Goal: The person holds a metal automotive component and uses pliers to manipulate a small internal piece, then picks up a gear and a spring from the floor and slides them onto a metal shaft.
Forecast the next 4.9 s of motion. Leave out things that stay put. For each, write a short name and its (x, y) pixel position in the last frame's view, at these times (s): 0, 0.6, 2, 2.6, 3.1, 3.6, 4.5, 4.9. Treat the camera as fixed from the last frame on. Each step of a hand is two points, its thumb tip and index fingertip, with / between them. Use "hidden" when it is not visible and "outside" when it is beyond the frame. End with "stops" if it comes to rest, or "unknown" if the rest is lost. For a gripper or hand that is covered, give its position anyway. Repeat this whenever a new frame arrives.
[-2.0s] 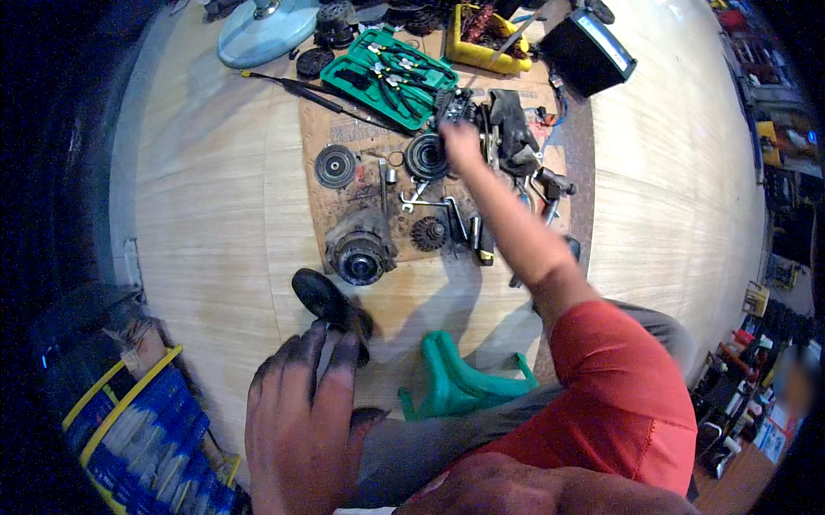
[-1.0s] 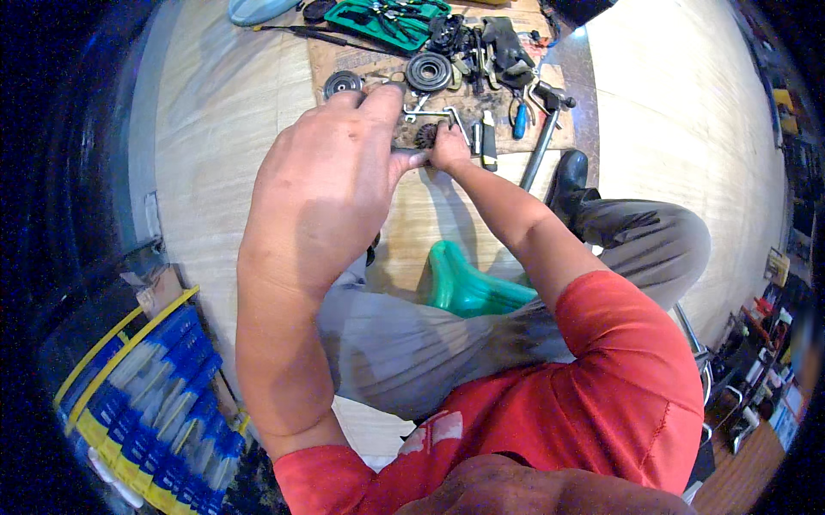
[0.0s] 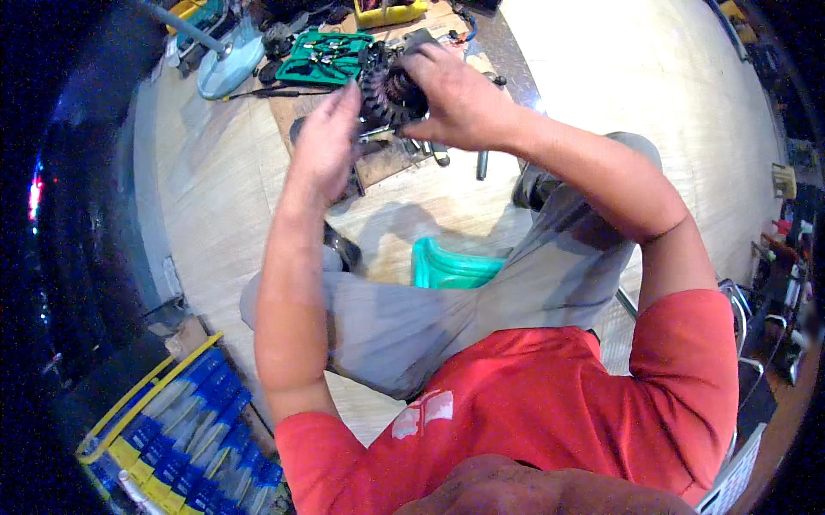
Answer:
dark slotted metal rotor with shaft: (391, 90) (422, 118) (399, 119) (413, 88) (397, 78) (394, 80) (391, 109) (393, 118)
left hand: (352, 82)/(373, 86) (349, 150)/(375, 129) (347, 160)/(371, 141) (351, 146)/(375, 129) (362, 147)/(364, 127) (365, 146)/(365, 126) (343, 149)/(367, 133) (336, 153)/(370, 136)
right hand: (410, 125)/(399, 65) (461, 94)/(457, 82) (420, 154)/(427, 149) (413, 150)/(416, 147) (411, 157)/(409, 155) (416, 163)/(410, 159) (418, 175)/(419, 167) (423, 182)/(421, 172)

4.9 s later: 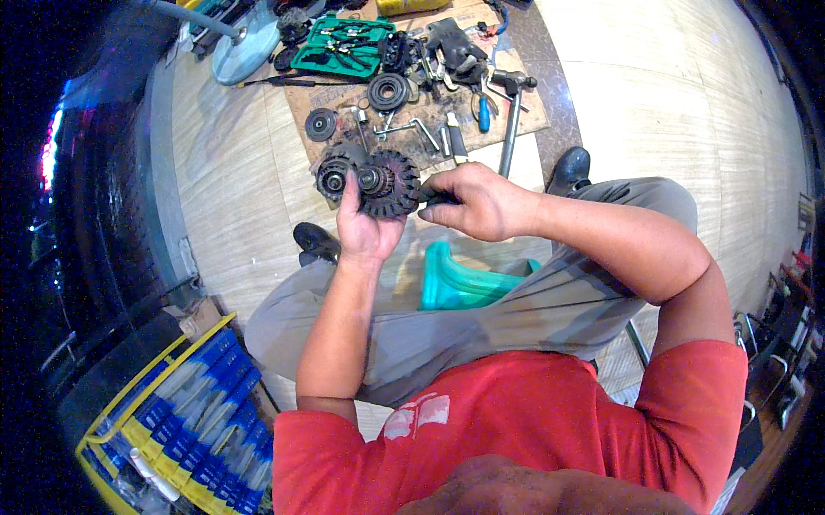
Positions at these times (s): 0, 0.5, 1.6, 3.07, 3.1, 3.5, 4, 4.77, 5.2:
dark slotted metal rotor with shaft: (385, 183) (356, 172) (260, 188) (326, 168) (321, 163) (285, 176) (353, 154) (335, 150) (325, 157)
yellow and black handled pliers: (482, 100) (482, 100) hidden (489, 106) (490, 106) (393, 124) (398, 157) (392, 214) (381, 228)
left hand: (343, 173)/(380, 155) (314, 163)/(348, 137) (219, 198)/(238, 172) (289, 168)/(309, 144) (288, 164)/(308, 140) (248, 180)/(265, 153) (311, 154)/(338, 127) (300, 151)/(315, 128) (290, 162)/(302, 139)
right hand: (431, 217)/(431, 202) (439, 187)/(437, 173) (433, 162)/(444, 147) (491, 104)/(495, 103) (492, 104)/(497, 103) (392, 120)/(378, 111) (406, 159)/(406, 139) (384, 212)/(385, 214) (387, 221)/(381, 226)

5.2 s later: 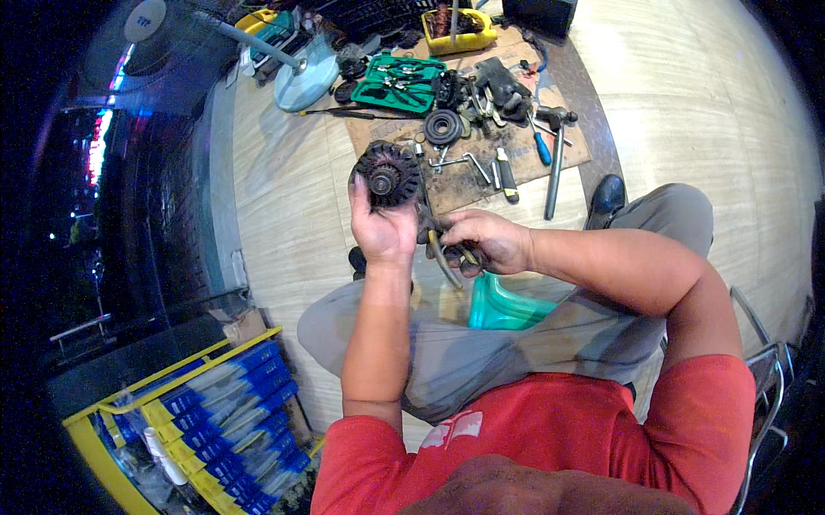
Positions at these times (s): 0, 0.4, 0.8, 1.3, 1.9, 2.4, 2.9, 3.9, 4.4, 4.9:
dark slotted metal rotor with shaft: (388, 176) (385, 179) (390, 182) (391, 183) (402, 184) (402, 187) (409, 182) (406, 180) stops
yellow and black handled pliers: (436, 243) (440, 240) (449, 237) (449, 222) (453, 214) (452, 210) (453, 201) (445, 203) (444, 197) (444, 207)
left hand: (357, 177)/(368, 159) (354, 180)/(369, 160) (358, 182)/(375, 159) (359, 182)/(378, 160) (369, 181)/(388, 160) (372, 184)/(381, 165) (380, 184)/(388, 166) (379, 184)/(389, 162) (367, 184)/(384, 162) (371, 186)/(380, 167)
right hand: (441, 235)/(436, 239) (449, 206)/(434, 236) (437, 243)/(435, 247) (445, 250)/(432, 244) (450, 247)/(437, 242) (447, 241)/(446, 242) (450, 230)/(452, 232) (447, 223)/(451, 206) (448, 221)/(441, 204) (446, 236)/(443, 228)

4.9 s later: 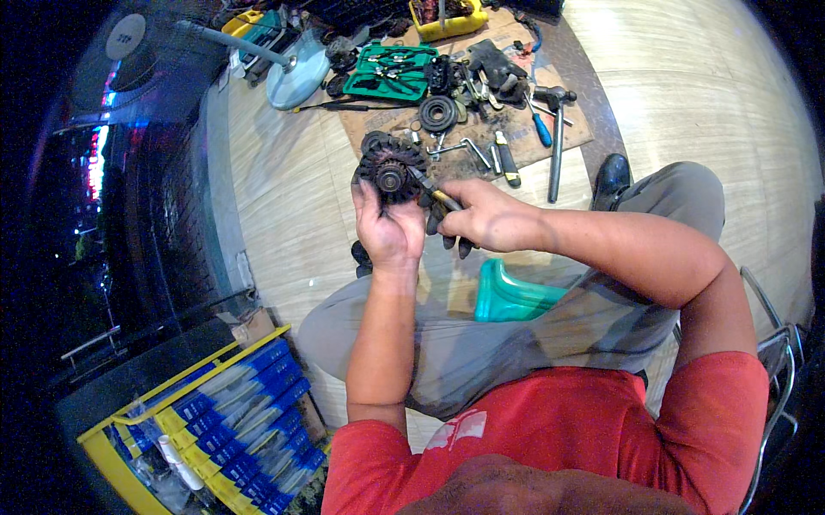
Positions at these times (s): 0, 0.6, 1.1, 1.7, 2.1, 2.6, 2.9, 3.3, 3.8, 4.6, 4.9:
dark slotted metal rotor with shaft: (393, 171) (397, 172) (400, 172) (391, 177) (389, 176) (394, 174) (396, 173) (397, 175) (381, 178) (361, 190) (353, 190)
yellow and black handled pliers: (440, 197) (441, 193) (443, 191) (439, 187) (441, 197) (440, 198) (440, 196) (442, 197) (451, 194) (525, 155) hidden
left hand: (362, 180)/(370, 160) (365, 180)/(368, 162) (370, 178)/(374, 159) (361, 181)/(371, 160) (360, 182)/(368, 162) (364, 182)/(368, 163) (363, 182)/(368, 163) (365, 182)/(370, 164) (349, 186)/(366, 159) (331, 199)/(345, 174) (338, 192)/(353, 174)
right hand: (442, 227)/(440, 219) (444, 219)/(445, 213) (446, 212)/(448, 198) (439, 210)/(438, 194) (442, 227)/(438, 220) (439, 225)/(434, 228) (438, 222)/(438, 223) (441, 219)/(438, 217) (446, 210)/(437, 209) (535, 166)/(537, 163) (485, 124)/(487, 115)

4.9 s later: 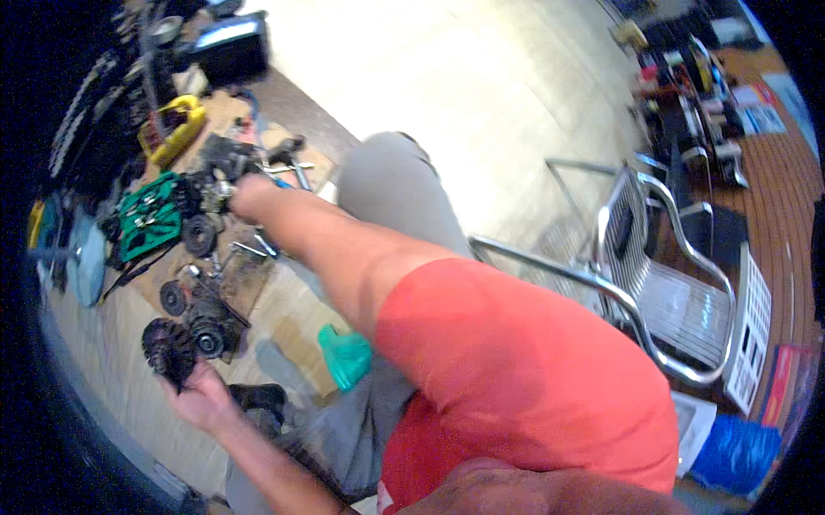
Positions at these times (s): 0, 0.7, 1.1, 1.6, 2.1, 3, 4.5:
dark slotted metal rotor with shaft: (169, 350) (188, 307) (190, 311) (214, 325) (220, 308) (183, 329) (203, 322)
left hand: (159, 361)/(160, 334) (166, 326)/(168, 292) (160, 331)/(166, 290) (179, 339)/(188, 293) (211, 321)/(198, 280) (160, 352)/(160, 312) (191, 327)/(184, 304)
right hand: (245, 204)/(245, 193) (196, 288)/(226, 264) (227, 283)/(210, 267) (227, 221)/(218, 223) (247, 260)/(214, 258) (251, 259)/(253, 251) (235, 269)/(233, 260)

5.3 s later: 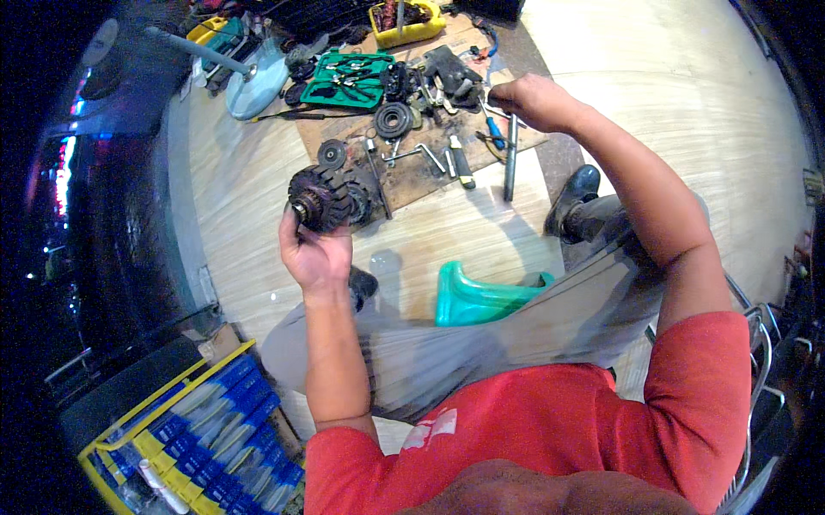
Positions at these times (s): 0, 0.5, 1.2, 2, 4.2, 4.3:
dark slotted metal rotor with shaft: (318, 200) (398, 197) (339, 197) (386, 203) (386, 206) (394, 206)
left hand: (286, 208)/(300, 180) (373, 199)/(380, 162) (298, 206)/(323, 171) (379, 203)/(372, 171) (360, 213)/(371, 171) (369, 215)/(377, 171)
right hand: (499, 105)/(500, 102) (434, 196)/(426, 182) (513, 120)/(512, 110) (438, 171)/(431, 168) (439, 205)/(411, 163) (434, 207)/(406, 171)

